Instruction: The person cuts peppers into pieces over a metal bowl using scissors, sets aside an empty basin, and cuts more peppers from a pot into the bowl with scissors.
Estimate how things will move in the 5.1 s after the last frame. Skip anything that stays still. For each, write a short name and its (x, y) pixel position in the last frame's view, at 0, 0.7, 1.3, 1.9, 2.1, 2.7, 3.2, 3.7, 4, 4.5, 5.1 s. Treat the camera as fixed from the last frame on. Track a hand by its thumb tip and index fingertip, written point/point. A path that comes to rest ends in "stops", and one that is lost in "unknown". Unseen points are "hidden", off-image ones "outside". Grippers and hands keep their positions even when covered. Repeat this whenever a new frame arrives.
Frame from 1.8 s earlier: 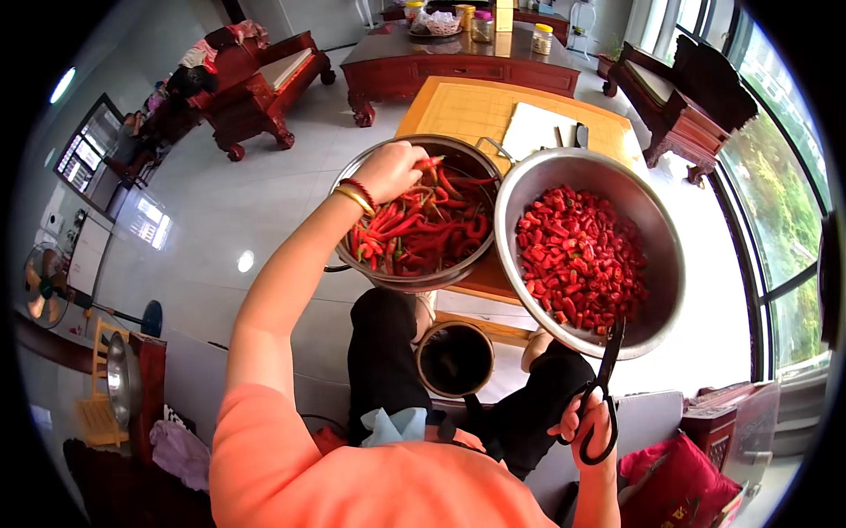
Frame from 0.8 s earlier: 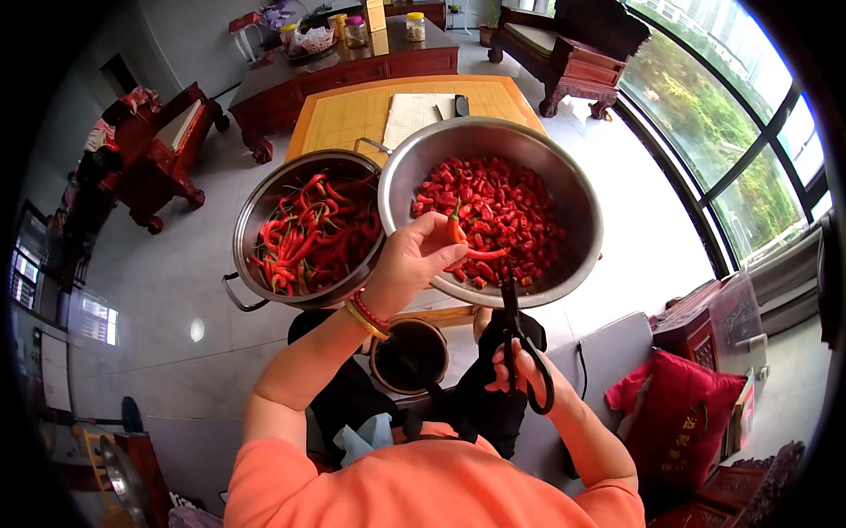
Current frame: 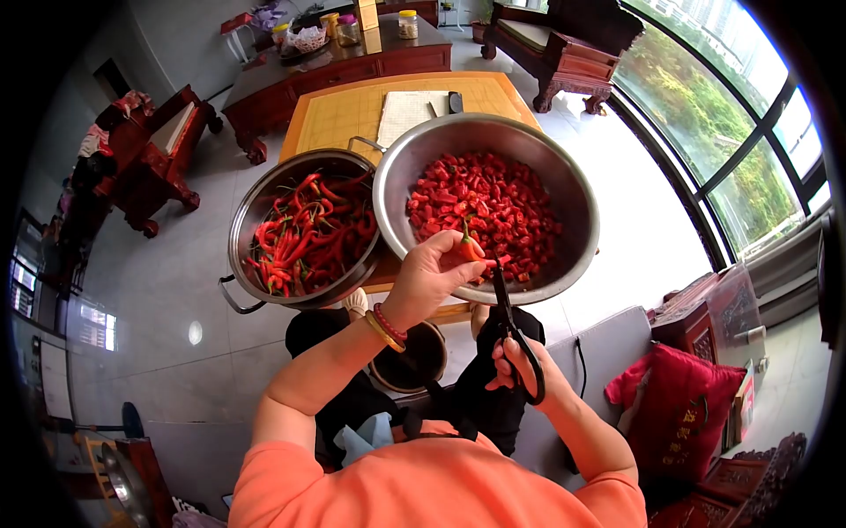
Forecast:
black scissors: (508, 325) (513, 330) (506, 330) (502, 333) (501, 330) (519, 322) (516, 316) (530, 321) (539, 318) (515, 331) (532, 315)
red chili pepper: (473, 251) (492, 267) (489, 269) (484, 257) (483, 270) hidden hidden hidden hidden hidden hidden
orange-red chili pepper: hidden hidden hidden hidden hidden hidden hidden hidden (326, 163) (422, 211) (480, 259)
left hand: (479, 264)/(480, 255) (469, 262)/(472, 255) (470, 263)/(471, 258) (472, 260)/(465, 258) (479, 270)/(474, 264) (444, 308)/(444, 300) (339, 271)/(340, 266) (343, 183)/(342, 183) (326, 173)/(327, 172) (403, 223)/(413, 206) (455, 287)/(455, 278)
right hand: (504, 339)/(496, 357) (508, 341)/(502, 358) (503, 350)/(491, 359) (506, 348)/(490, 368) (503, 345)/(485, 364) (521, 328)/(502, 356) (523, 325)/(501, 349) (536, 332)/(512, 356) (546, 331)/(522, 354) (507, 358)/(498, 351) (539, 321)/(514, 343)

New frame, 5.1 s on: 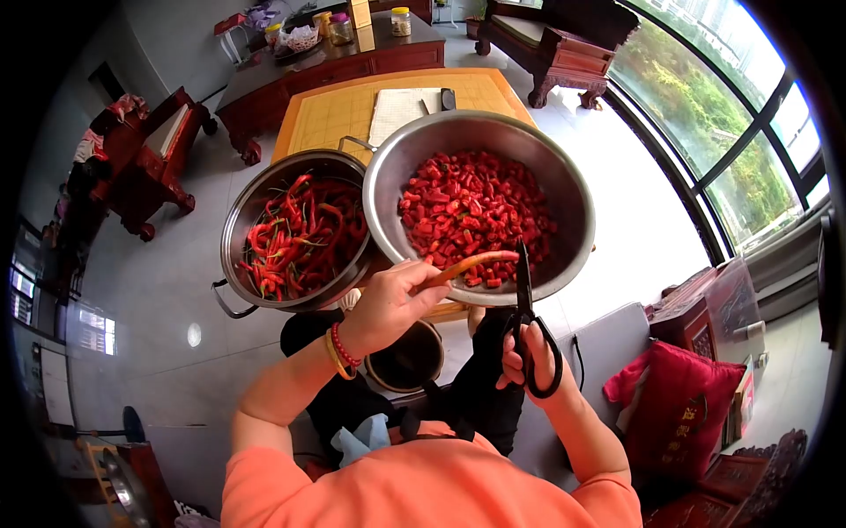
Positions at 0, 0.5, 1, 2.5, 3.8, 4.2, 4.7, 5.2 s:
black scissors: (526, 317) (510, 322) (500, 328) (497, 332) (483, 338) (487, 337) (498, 330) (505, 322)
left hand: (445, 290)/(445, 280) (442, 283)/(441, 271) (431, 278)/(440, 267) (438, 281)/(438, 271) (445, 271)/(441, 267) (455, 279)/(451, 273) (445, 317)/(449, 311) (351, 316)/(355, 306)
right hand: (533, 323)/(508, 345) (516, 335)/(492, 357) (510, 342)/(484, 362) (500, 344)/(486, 368) (486, 361)/(472, 371) (484, 356)/(477, 370) (490, 344)/(488, 363) (507, 334)/(492, 355)

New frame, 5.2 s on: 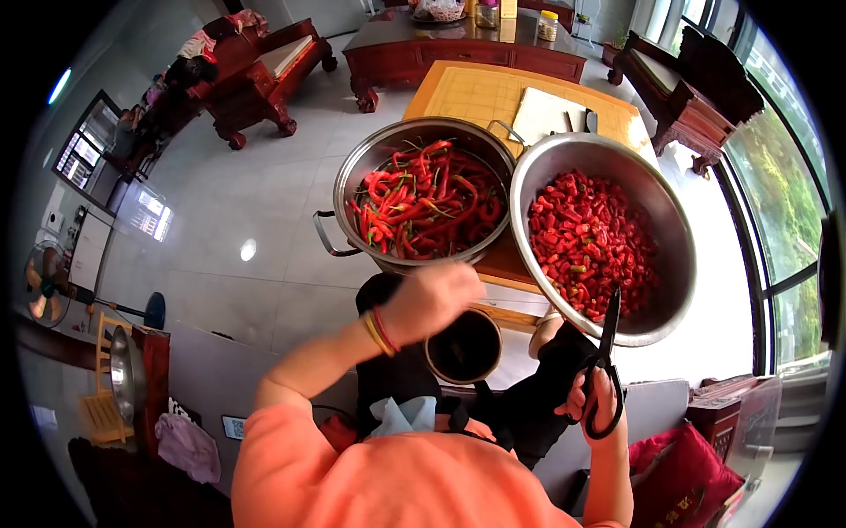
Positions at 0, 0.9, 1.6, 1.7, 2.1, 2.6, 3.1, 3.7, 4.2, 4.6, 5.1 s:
black scissors: (604, 356) (610, 360) (614, 362) (620, 359) (610, 368) (605, 370) (607, 367) (602, 373) (603, 373) stops
small red chili pepper: hidden (456, 147) (621, 297) (616, 283) (623, 300) (616, 287) (618, 308) (605, 281) (603, 280) (617, 300) (613, 292)
left hand: (469, 298)/(477, 290) (463, 191)/(462, 179) (601, 295)/(616, 285) (600, 282)/(615, 272) (610, 297)/(623, 290) (605, 291)/(610, 280) (607, 315)/(612, 302) (604, 288)/(605, 272) (590, 269)/(589, 265) (605, 291)/(603, 290) (600, 287)/(594, 290)
right hand: (604, 368)/(579, 382) (605, 388)/(587, 385) (609, 373)/(596, 389) (611, 373)/(597, 388) (599, 377)/(594, 390) (587, 385)/(603, 391) (591, 386)/(612, 386) (590, 387)/(590, 397) (600, 387)/(586, 401) (605, 380)/(579, 392) (603, 382)/(581, 399)

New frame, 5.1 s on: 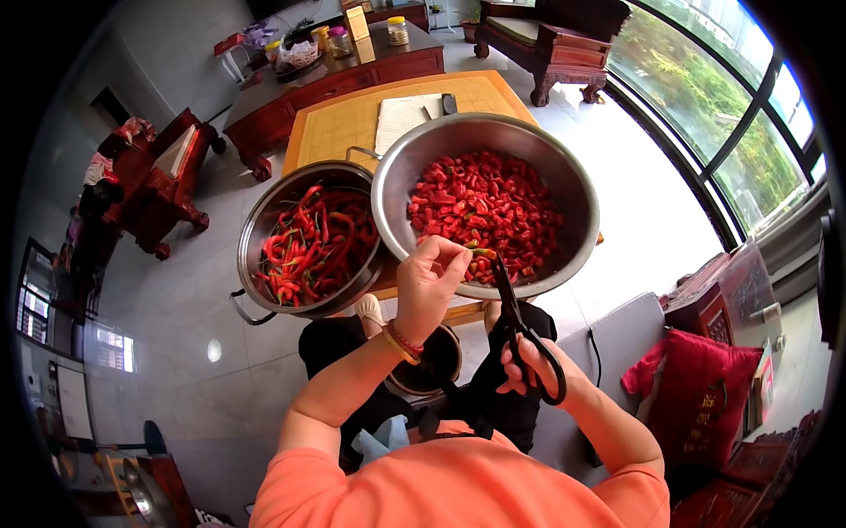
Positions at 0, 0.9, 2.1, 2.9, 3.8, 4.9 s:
black scissors: (516, 323) (518, 320) (531, 317) (521, 327) (537, 336) (527, 332)
curved red chili pepper: hidden hidden (311, 211) hidden (460, 282) (461, 285)
left hand: (468, 254)/(465, 259) (451, 328)/(449, 322) (291, 218)/(287, 206) (336, 245)/(336, 243) (419, 259)/(411, 257) (444, 266)/(434, 265)
right hand: (517, 338)/(508, 362) (513, 335)/(510, 354) (533, 330)/(519, 351) (525, 338)/(511, 357) (515, 357)/(535, 350) (513, 347)/(527, 355)

